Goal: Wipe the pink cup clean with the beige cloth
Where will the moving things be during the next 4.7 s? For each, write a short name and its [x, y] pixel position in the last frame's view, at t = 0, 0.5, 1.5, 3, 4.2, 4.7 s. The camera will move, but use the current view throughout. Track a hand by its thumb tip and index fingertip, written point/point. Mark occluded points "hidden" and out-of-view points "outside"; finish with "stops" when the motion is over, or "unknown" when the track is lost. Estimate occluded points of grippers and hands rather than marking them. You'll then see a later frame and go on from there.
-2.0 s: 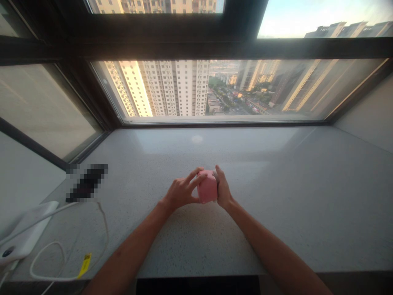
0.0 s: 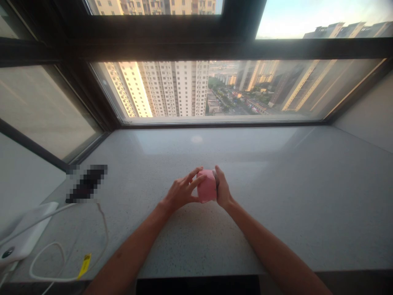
left hand: [206, 198]/[205, 175] [207, 206]/[201, 170] [206, 199]/[203, 172] [206, 206]/[200, 168] [207, 207]/[202, 173] [206, 202]/[203, 169]

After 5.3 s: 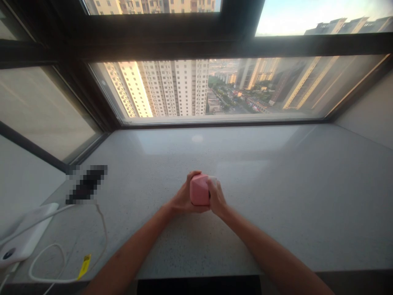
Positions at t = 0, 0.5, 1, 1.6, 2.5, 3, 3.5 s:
pink faceted cup: [200, 190] [204, 190] [198, 189] [199, 182] [196, 190] [200, 188] hidden
beige cloth: [212, 182] [213, 178] [212, 185] [203, 190] [207, 194] [211, 179] [206, 194]
left hand: [208, 211]/[200, 172] [211, 216]/[204, 180] [197, 188]/[202, 170] [190, 176]/[203, 171] [186, 193]/[199, 177] [198, 198]/[198, 168] unknown
right hand: [207, 178]/[203, 188] [214, 167]/[201, 183] [203, 180]/[205, 195] [188, 190]/[201, 200] [186, 201]/[193, 200] [201, 174]/[197, 182] [184, 198]/[193, 195]

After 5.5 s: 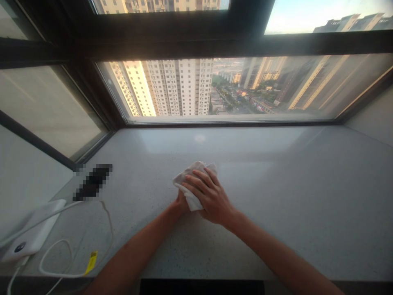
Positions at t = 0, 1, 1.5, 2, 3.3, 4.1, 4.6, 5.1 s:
pink faceted cup: hidden hidden [196, 193] [201, 189] [196, 188] [200, 188] [202, 188] [203, 194]
beige cloth: [194, 184] [200, 184] [200, 179] [204, 171] [197, 171] [192, 182] [226, 173] [211, 183]
left hand: [194, 173]/[198, 172] [197, 176]/[199, 174] [191, 175]/[201, 177] [194, 176]/[197, 182] [188, 172]/[197, 178] [203, 175]/[198, 171] [194, 178]/[206, 174] [199, 178]/[213, 179]
right hand: [195, 194]/[185, 180] [196, 197]/[184, 182] [203, 187]/[195, 173] [209, 169]/[199, 173] [200, 177]/[190, 172] [190, 196]/[178, 180] [233, 163]/[227, 168] [215, 188]/[209, 174]

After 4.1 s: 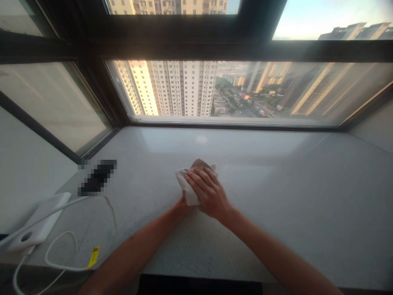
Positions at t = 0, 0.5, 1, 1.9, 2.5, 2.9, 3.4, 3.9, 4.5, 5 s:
pink faceted cup: [202, 187] [205, 187] [205, 193] [208, 186] [206, 187] [209, 184] [211, 186] [209, 188] [210, 187] [207, 189]
beige cloth: [195, 180] [228, 173] [214, 183] [215, 179] [213, 179] [218, 174] [221, 173] [218, 179] [218, 178] [214, 181]
left hand: [206, 175]/[201, 170] [197, 177]/[209, 173] [202, 177]/[215, 179] [215, 193]/[210, 175] [210, 190]/[208, 178] [209, 191]/[208, 175] [217, 193]/[212, 174] [216, 195]/[212, 182] [214, 195]/[211, 181] [214, 195]/[211, 186]
right hand: [192, 194]/[182, 178] [235, 164]/[229, 169] [218, 187]/[212, 173] [219, 183]/[215, 170] [215, 189]/[211, 171] [220, 183]/[216, 168] [225, 182]/[217, 167] [221, 188]/[215, 171] [222, 188]/[216, 171] [217, 192]/[211, 175]

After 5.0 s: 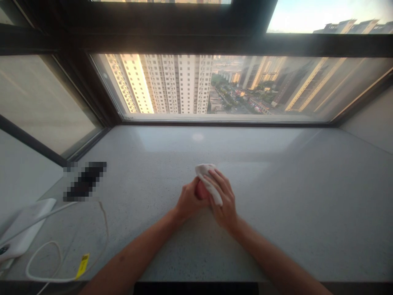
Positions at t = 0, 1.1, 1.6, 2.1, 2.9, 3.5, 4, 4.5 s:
pink faceted cup: [203, 189] [207, 187] [209, 186] [211, 185] [208, 184] [207, 185] stops
beige cloth: [209, 182] [216, 178] [207, 185] [220, 174] [220, 173] [207, 184] [216, 176] [207, 185]
left hand: [210, 196]/[207, 186] [211, 196]/[208, 183] [212, 196]/[208, 185] [214, 197]/[210, 176] [210, 194]/[207, 174] [209, 193]/[207, 182] [209, 194]/[207, 177] [209, 194]/[206, 188]
right hand: [212, 192]/[206, 175] [217, 188]/[210, 171] [206, 200]/[198, 183] [223, 180]/[215, 167] [221, 177]/[213, 167] [208, 195]/[199, 181] [219, 183]/[212, 169] [206, 199]/[196, 186]

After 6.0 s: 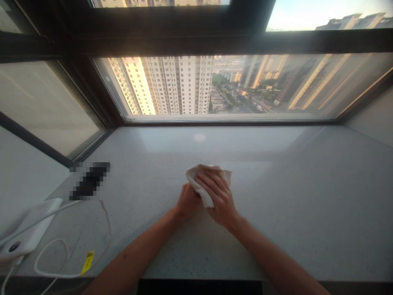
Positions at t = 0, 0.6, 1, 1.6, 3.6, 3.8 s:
beige cloth: [208, 182] [221, 175] [220, 173] [209, 181] [206, 188] [210, 177]
left hand: [211, 194]/[207, 181] [217, 200]/[212, 177] [213, 198]/[210, 177] [211, 198]/[209, 188] [212, 193]/[210, 179] [213, 195]/[209, 179]
right hand: [206, 193]/[199, 178] [221, 180]/[214, 168] [224, 173]/[213, 169] [210, 191]/[201, 177] [203, 200]/[192, 189] [211, 188]/[203, 177]

